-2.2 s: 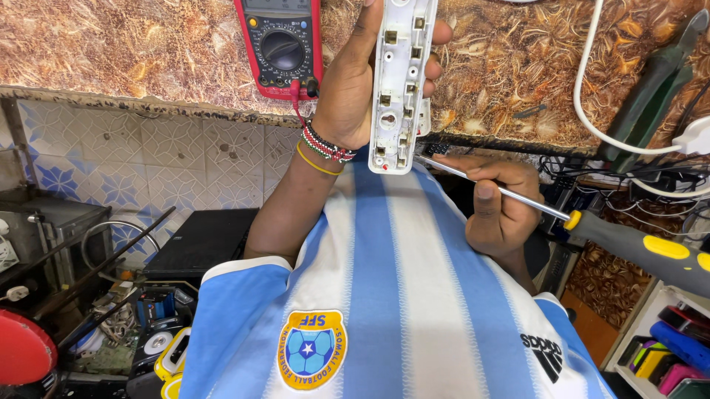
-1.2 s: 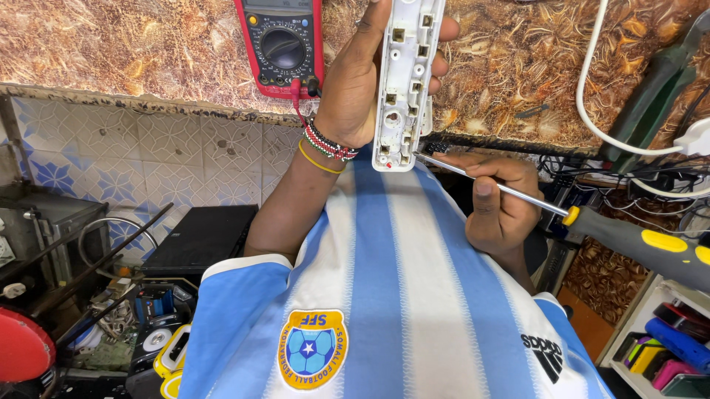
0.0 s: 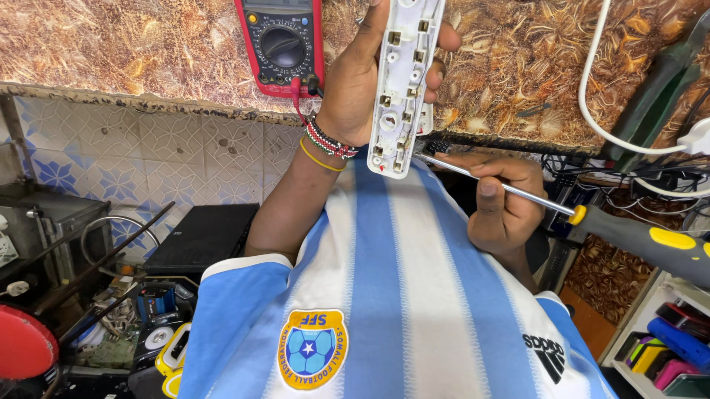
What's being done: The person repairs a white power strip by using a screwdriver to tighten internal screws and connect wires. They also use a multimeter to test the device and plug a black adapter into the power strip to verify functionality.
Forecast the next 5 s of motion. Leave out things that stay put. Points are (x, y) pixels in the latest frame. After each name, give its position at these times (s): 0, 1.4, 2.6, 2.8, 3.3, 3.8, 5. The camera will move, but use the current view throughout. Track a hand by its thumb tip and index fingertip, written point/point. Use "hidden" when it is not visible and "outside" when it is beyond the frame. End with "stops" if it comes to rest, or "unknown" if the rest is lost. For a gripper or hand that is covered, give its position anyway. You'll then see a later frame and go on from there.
white power strip base: (405, 67) (407, 66) (404, 69) (405, 69) (410, 75) stops
black and yellow screwdriver: (584, 217) (571, 210) (554, 219) (548, 219) (552, 227) (551, 225) (550, 217)
left hand: (380, 6)/(453, 42) (383, 8)/(450, 29) (379, 11)/(441, 24) (380, 11)/(440, 25) (390, 18)/(447, 38) (390, 18)/(448, 39) (399, 21)/(452, 35)
right hand: (487, 181)/(475, 170) (485, 177)/(473, 170) (479, 179)/(469, 169) (475, 175)/(468, 167) (484, 172)/(473, 158) (477, 174)/(471, 161) (482, 166)/(473, 152)

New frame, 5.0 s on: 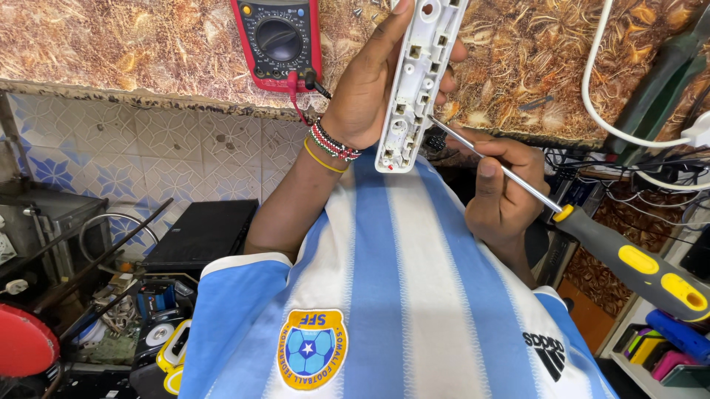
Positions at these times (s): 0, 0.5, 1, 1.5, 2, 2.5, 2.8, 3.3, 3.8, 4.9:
white power strip base: (418, 71) (423, 73) (425, 73) (427, 73) (427, 74) (409, 71) (366, 62) (348, 57) (348, 48) (408, 27)
white power strip socket cover: (429, 111) (429, 111) (429, 111) (429, 111) (429, 111) (429, 111) (429, 111) (429, 111) (421, 2) (444, 18)
black and yellow screwdriver: (568, 216) (570, 215) (570, 214) (569, 206) (579, 196) (634, 164) (572, 38) outside stops
left hand: (403, 10)/(458, 26) (409, 10)/(464, 33) (413, 11)/(464, 30) (418, 13)/(463, 26) (417, 15)/(465, 38) (390, 9)/(450, 20) (330, 12)/outside (322, 20)/(374, 26) (340, 21)/(366, 0) (389, 30)/outside
right hand: (489, 160)/(478, 147) (490, 161)/(485, 146) (492, 158)/(488, 144) (493, 150)/(486, 133) (498, 147)/(494, 133) (546, 130)/(534, 125) (537, 90)/(529, 82) (423, 62)/(460, 24) (410, 81)/(449, 44) (429, 104)/(467, 37)

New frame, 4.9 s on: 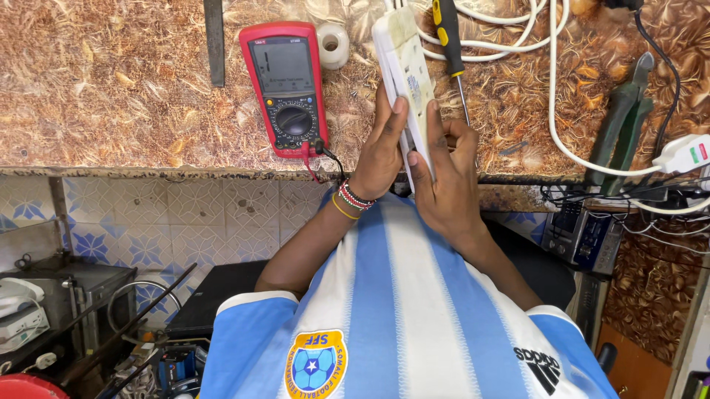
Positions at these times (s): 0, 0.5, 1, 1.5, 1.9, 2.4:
white power strip base: (393, 100) (383, 80) (379, 118) (406, 118) (394, 132) (386, 140)
white power strip socket cover: (410, 94) (405, 92) (390, 117) (430, 115) (433, 135) (419, 146)
left hand: (378, 104)/(386, 78) (392, 110)/(384, 76) (371, 91)/(396, 75) (379, 85)/(439, 111) (391, 102)/(431, 92) (386, 112)/(419, 113)
right hand: (415, 155)/(436, 103) (404, 158)/(425, 106) (390, 192)/(429, 126) (409, 177)/(402, 194) (547, 132)/(536, 122) (672, 86)/(690, 69)

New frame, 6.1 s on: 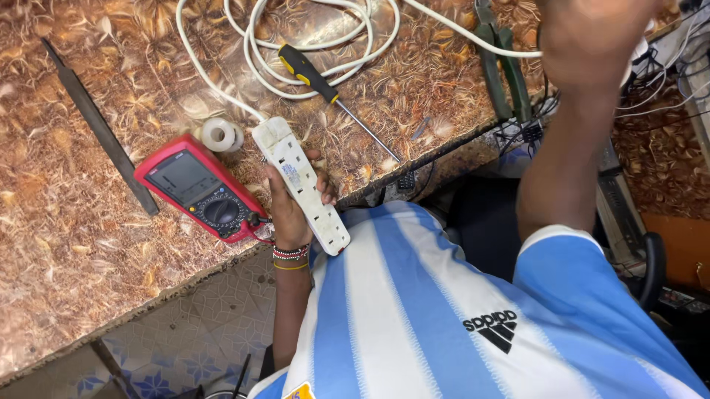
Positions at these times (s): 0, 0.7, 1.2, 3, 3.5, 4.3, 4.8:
white power strip base: (297, 187) (346, 169) (342, 149) (347, 181) (349, 178) (345, 182) (344, 183)
white power strip socket cover: (304, 185) (356, 164) (354, 163) (353, 182) (355, 178) (351, 183) (350, 184)
black plug: hidden (373, 140) (365, 138) (348, 149) (349, 148) (345, 155) (343, 155)
soldering iron: hidden hidden hidden (683, 13) (520, 69) (487, 85) (479, 84)
left hand: (269, 168)/(319, 149) (333, 150)/(367, 156) (383, 139)/(336, 110) (362, 144)/(354, 136) (361, 142)/(353, 135) (365, 147)/(346, 137) (357, 145)/(349, 133)
right hand: (496, 86)/(524, 6) (364, 160)/(364, 119) (367, 152)/(358, 121) (668, 34)/outside (562, 86)/(576, 64) (511, 107)/(533, 78) (504, 108)/(525, 80)

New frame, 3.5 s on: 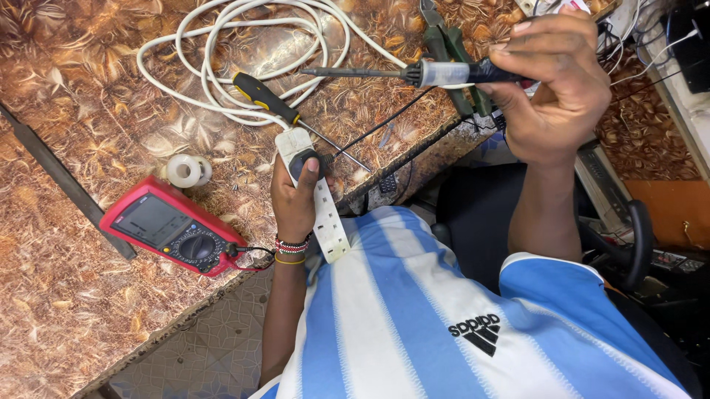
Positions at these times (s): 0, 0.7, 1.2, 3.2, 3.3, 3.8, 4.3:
white power strip base: (311, 196) (307, 200) (306, 202) (300, 195) stops
white power strip socket cover: (317, 195) (313, 201) (312, 202) (308, 192) (306, 197) stops
black plug: (306, 166) (305, 172) (303, 174) (307, 163) (303, 169) (330, 87) (334, 80)
soldering iron: (444, 73) (419, 91) (412, 90) hidden hidden hidden hidden
left hand: (315, 160)/(309, 152) (320, 164)/(302, 156) (311, 164)/(304, 152) (275, 173)/(303, 160) (277, 175)/(291, 148) (270, 177)/(289, 156) (272, 181)/(288, 161)
right hand: (484, 84)/(495, 61) (444, 110)/(461, 78) (438, 111)/(455, 81) (333, 154)/(321, 97) (315, 184)/(295, 134) (326, 108)/(317, 75) (592, 22)/(593, 36)

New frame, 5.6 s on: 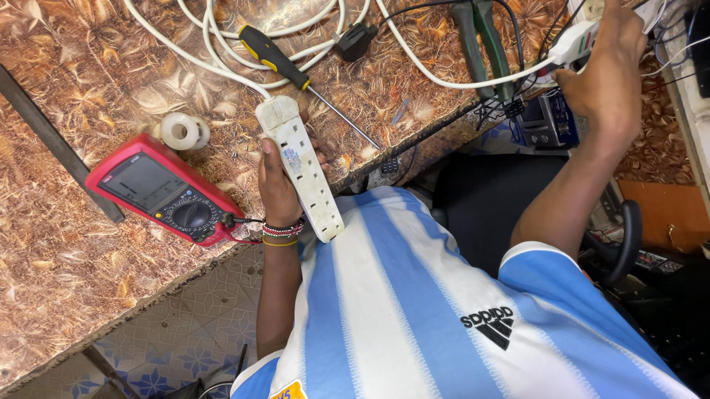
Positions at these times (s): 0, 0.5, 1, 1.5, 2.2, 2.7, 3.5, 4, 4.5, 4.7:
white power strip base: (297, 171) (300, 167) (282, 160) (278, 166) (281, 167) (287, 161) (302, 169) (287, 166) stops
white power strip socket cover: (303, 168) (301, 165) (283, 155) (301, 148) (435, 38) stops
black and yellow screwdriver: (305, 84) (305, 84) (305, 84) (305, 84) (305, 84) (305, 84) (323, 84) (367, 64) (413, 145) (410, 155)
white plug with red and green label: (575, 42) (557, 30) (538, 48) stops
left hand: (267, 144)/(303, 125) (262, 139)/(304, 117) (245, 148)/(269, 119) (230, 153)/(278, 118) (239, 153)/(282, 120) (242, 149)/(279, 117) (266, 159)/(304, 126) (251, 158)/(293, 123) stops
right hand: (553, 70)/outside (550, 48)/(568, 3) (365, 166)/(356, 121) (325, 196)/(321, 188) (444, 44)/(451, 13) (417, 125)/(407, 110) (357, 131)/(349, 107) (362, 101)/(359, 112) (336, 151)/(331, 138) (330, 155)/(326, 144)

